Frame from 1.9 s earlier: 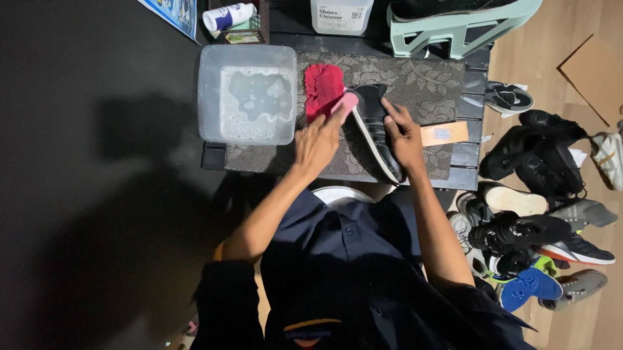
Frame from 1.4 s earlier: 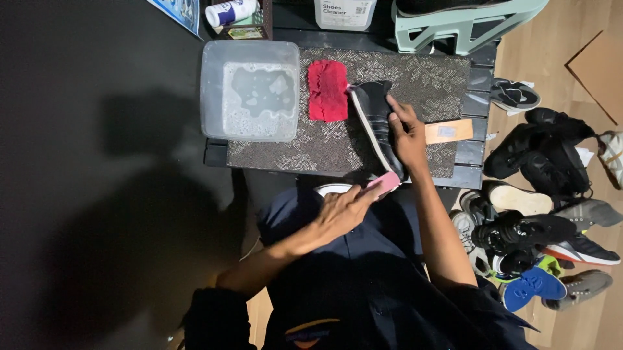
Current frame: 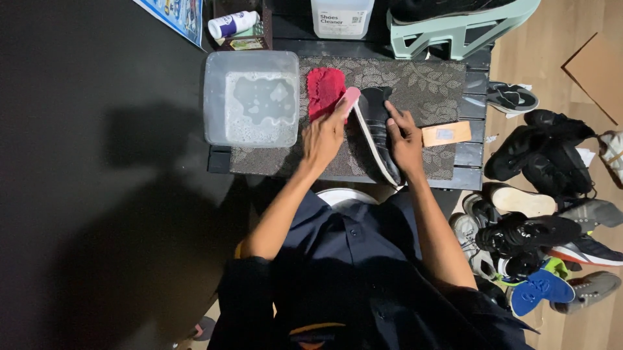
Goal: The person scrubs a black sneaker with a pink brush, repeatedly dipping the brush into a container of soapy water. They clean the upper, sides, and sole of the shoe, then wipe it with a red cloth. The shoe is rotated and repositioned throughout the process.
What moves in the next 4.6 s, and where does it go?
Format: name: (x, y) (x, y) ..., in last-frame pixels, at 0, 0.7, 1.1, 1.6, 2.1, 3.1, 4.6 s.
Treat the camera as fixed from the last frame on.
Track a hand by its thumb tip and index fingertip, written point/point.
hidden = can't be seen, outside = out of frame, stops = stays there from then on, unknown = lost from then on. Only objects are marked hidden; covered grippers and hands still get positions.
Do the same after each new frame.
pink brush: (348, 101) (280, 101) (271, 100) (290, 91) (350, 127) (372, 166) (355, 104)
left hand: (338, 120)/(345, 104) (275, 130)/(278, 108) (262, 111)/(268, 101) (279, 118)/(283, 95) (340, 148)/(345, 127) (357, 184)/(369, 171) (344, 126)/(351, 107)

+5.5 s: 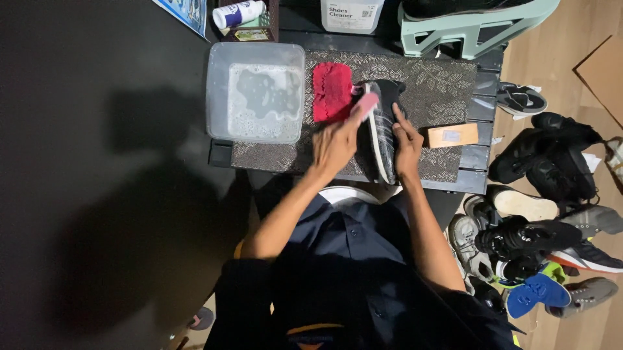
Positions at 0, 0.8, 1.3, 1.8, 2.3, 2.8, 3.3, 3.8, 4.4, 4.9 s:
pink brush: (364, 106) (373, 181) (361, 90) (374, 180) (372, 168) (373, 185) (372, 185) (364, 160) (355, 170) (343, 141)
left hand: (350, 124)/(357, 108) (355, 191)/(371, 185) (348, 108)/(357, 95) (358, 191)/(372, 187) (353, 180)/(368, 177) (355, 189)/(365, 188) (354, 187)/(364, 186) (347, 173)/(360, 170) (343, 181)/(348, 162) (335, 163)/(332, 148)
right hand: (395, 123)/(393, 105) (395, 123)/(393, 105) (395, 123)/(394, 104) (395, 123)/(394, 105) (395, 123)/(394, 105) (396, 124)/(394, 105) (396, 124)/(394, 105) (396, 123)/(394, 106) (392, 125)/(403, 102) (380, 128)/(399, 102)

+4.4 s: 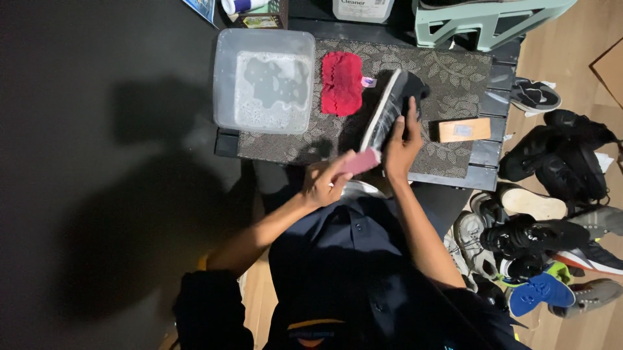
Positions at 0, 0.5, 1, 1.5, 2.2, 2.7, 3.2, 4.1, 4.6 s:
pink brush: (360, 162) (348, 134) (349, 162) (345, 166) (338, 171) (364, 181) (357, 152) (356, 134) (365, 169)
left hand: (348, 174)/(353, 154) (340, 155)/(337, 140) (343, 179)/(339, 163) (343, 183)/(337, 168) (332, 188)/(329, 174) (346, 181)/(355, 171) (346, 154)/(336, 159) (348, 141)/(334, 155) (355, 157)/(338, 165)
right hand: (399, 118)/(412, 94) (386, 120)/(408, 94) (390, 118)/(391, 103) (389, 119)/(391, 104) (390, 119)/(391, 104) (405, 113)/(400, 101) stops

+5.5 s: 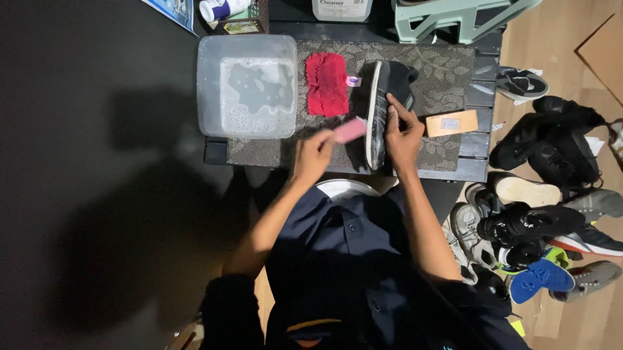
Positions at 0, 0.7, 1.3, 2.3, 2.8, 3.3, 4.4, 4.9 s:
pink brush: (349, 131) (338, 122) (351, 152) (324, 100) (381, 124) (429, 102) (364, 150) (363, 157)
black sneaker with white sole: (385, 114) (382, 112) (382, 111) (379, 109) (379, 99) (377, 100) (383, 104) (382, 105)
left hand: (335, 141)/(342, 145) (328, 133)/(330, 136) (336, 149)/(337, 154) (320, 129)/(321, 119) (378, 154)/(383, 147) (416, 131)/(419, 111) (431, 123)/(428, 88) (430, 128)/(429, 91)
right hand: (392, 108)/(386, 95) (391, 107)/(386, 95) (390, 108)/(385, 96) (391, 110)/(393, 96) (378, 143)/(390, 123) (431, 121)/(436, 100) (380, 163)/(372, 149) (383, 162)/(378, 152)

